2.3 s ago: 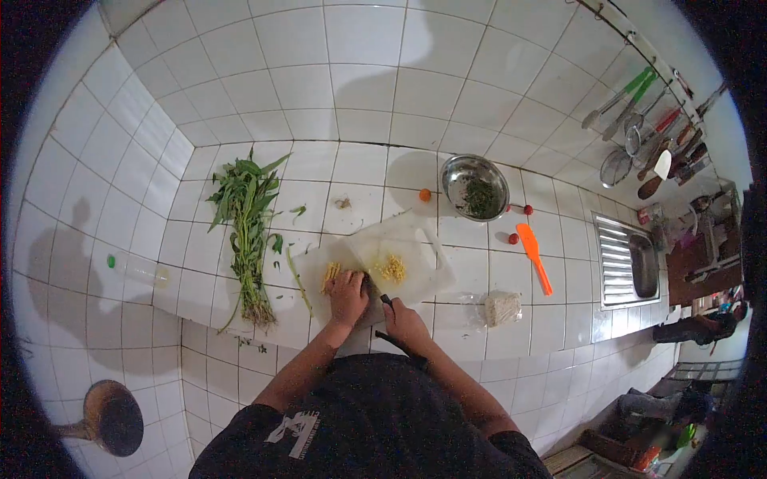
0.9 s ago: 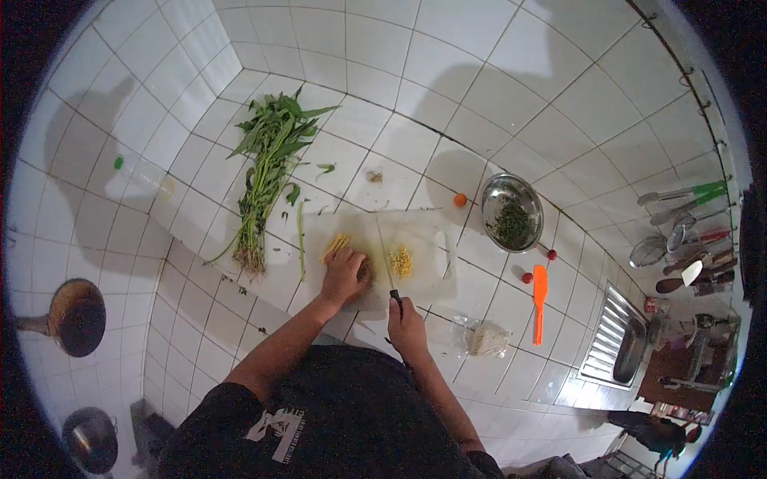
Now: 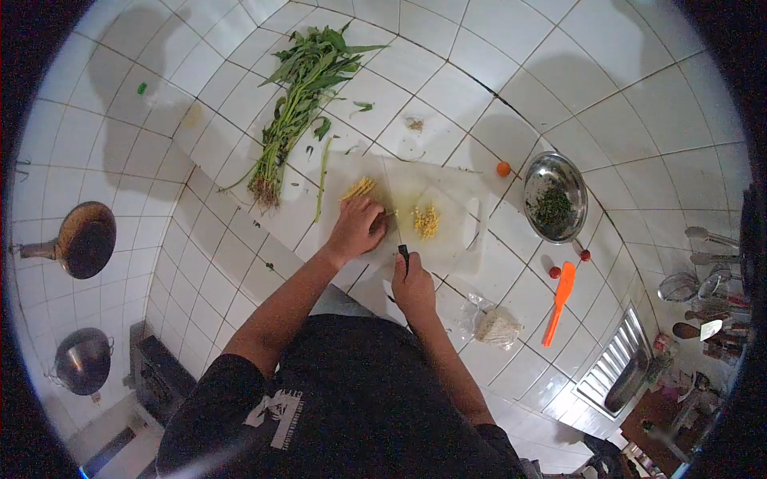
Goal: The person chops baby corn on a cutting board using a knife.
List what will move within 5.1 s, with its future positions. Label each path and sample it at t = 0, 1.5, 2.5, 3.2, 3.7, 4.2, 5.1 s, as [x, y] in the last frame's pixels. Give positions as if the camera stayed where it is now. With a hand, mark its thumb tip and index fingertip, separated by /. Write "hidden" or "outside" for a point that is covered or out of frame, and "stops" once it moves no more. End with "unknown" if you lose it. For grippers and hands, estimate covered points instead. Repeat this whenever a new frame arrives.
right hand: [397, 259]/[407, 263] [395, 253]/[404, 267] [387, 246]/[399, 258] stops

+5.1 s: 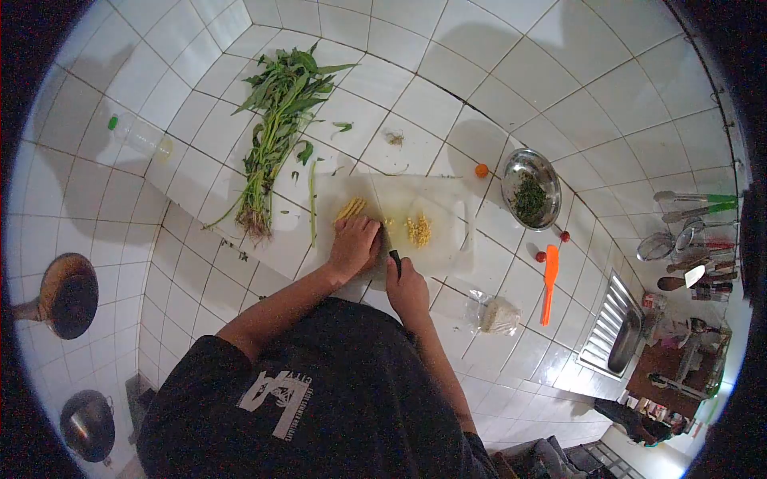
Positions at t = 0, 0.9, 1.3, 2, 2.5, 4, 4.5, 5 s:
black-handled kitchen knife: [387, 234] [387, 235] [397, 233] [411, 239] [399, 231] [395, 241] [399, 247] [400, 249]
right hand: [390, 262]/[401, 272] [390, 262]/[400, 272] [396, 262]/[406, 270] [411, 268]/[416, 280] [405, 267]/[410, 278] [394, 271]/[400, 285] [398, 279]/[404, 291] [401, 281]/[407, 294]

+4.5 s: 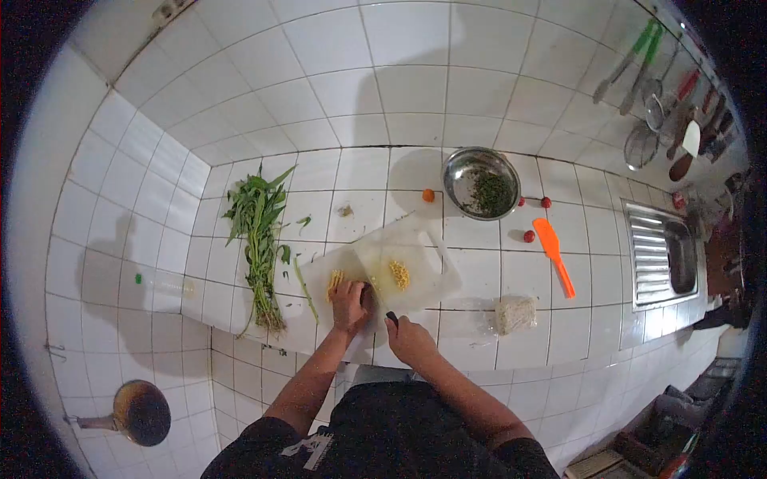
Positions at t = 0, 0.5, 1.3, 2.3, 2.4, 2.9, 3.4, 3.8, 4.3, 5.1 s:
black-handled kitchen knife: [379, 296] [377, 298] [370, 292] [385, 287] [385, 290] [376, 282] [376, 285] [373, 283] [373, 280] [370, 278]
right hand: [388, 322]/[402, 330] [386, 323]/[402, 332] [377, 310]/[394, 315] [393, 312]/[407, 320] [395, 314]/[409, 324] [386, 307]/[402, 313] [386, 310]/[404, 316] [384, 311]/[401, 323] [382, 307]/[397, 315] [380, 303]/[396, 312]

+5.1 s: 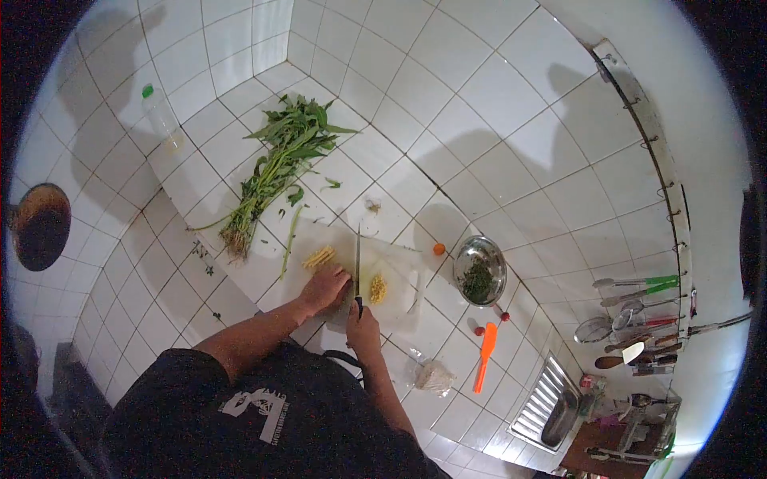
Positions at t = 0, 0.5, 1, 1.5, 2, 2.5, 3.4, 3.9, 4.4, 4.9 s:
black-handled kitchen knife: [357, 277] [358, 273] [361, 280] [356, 279] [357, 281] [374, 294] [367, 279] stops
left hand: [345, 285]/[346, 278] [343, 285]/[345, 278] [348, 284]/[348, 280] [343, 286]/[345, 276] [345, 282]/[344, 277] [345, 287]/[348, 279] [334, 282]/[333, 271] [325, 267]/[322, 261] [324, 266]/[323, 256] [332, 277]/[333, 266]
right hand: [352, 303]/[354, 318] [353, 300]/[355, 314] [360, 305]/[362, 320] [352, 305]/[355, 318] [351, 309]/[351, 323] [370, 319]/[372, 331] [363, 316]/[357, 329] stops

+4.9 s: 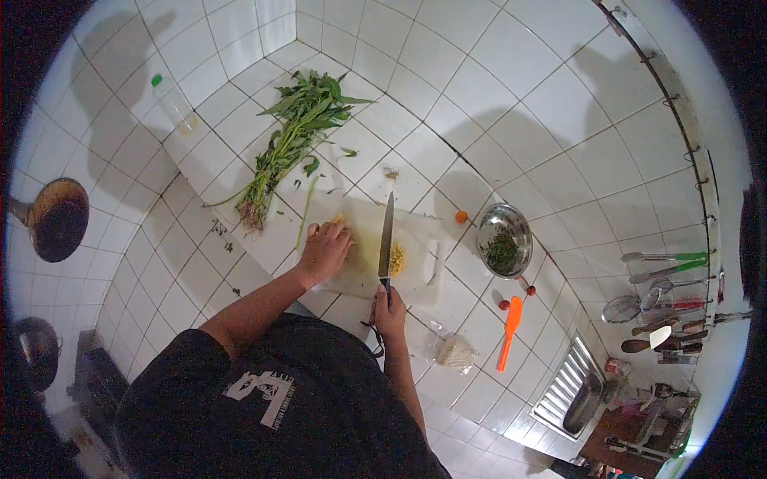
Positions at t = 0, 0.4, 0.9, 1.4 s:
black-handled kitchen knife: [386, 245] [386, 244] [385, 249] [383, 270]
bunch of baby corn strips: [343, 234] [352, 253] [363, 257] [366, 259]
left hand: [348, 245]/[350, 234] [351, 262]/[353, 250] [365, 266]/[369, 258] [368, 263]/[368, 259]
right hand: [380, 287]/[378, 299] [380, 287]/[379, 299] [381, 290]/[378, 301] [384, 305]/[383, 322]

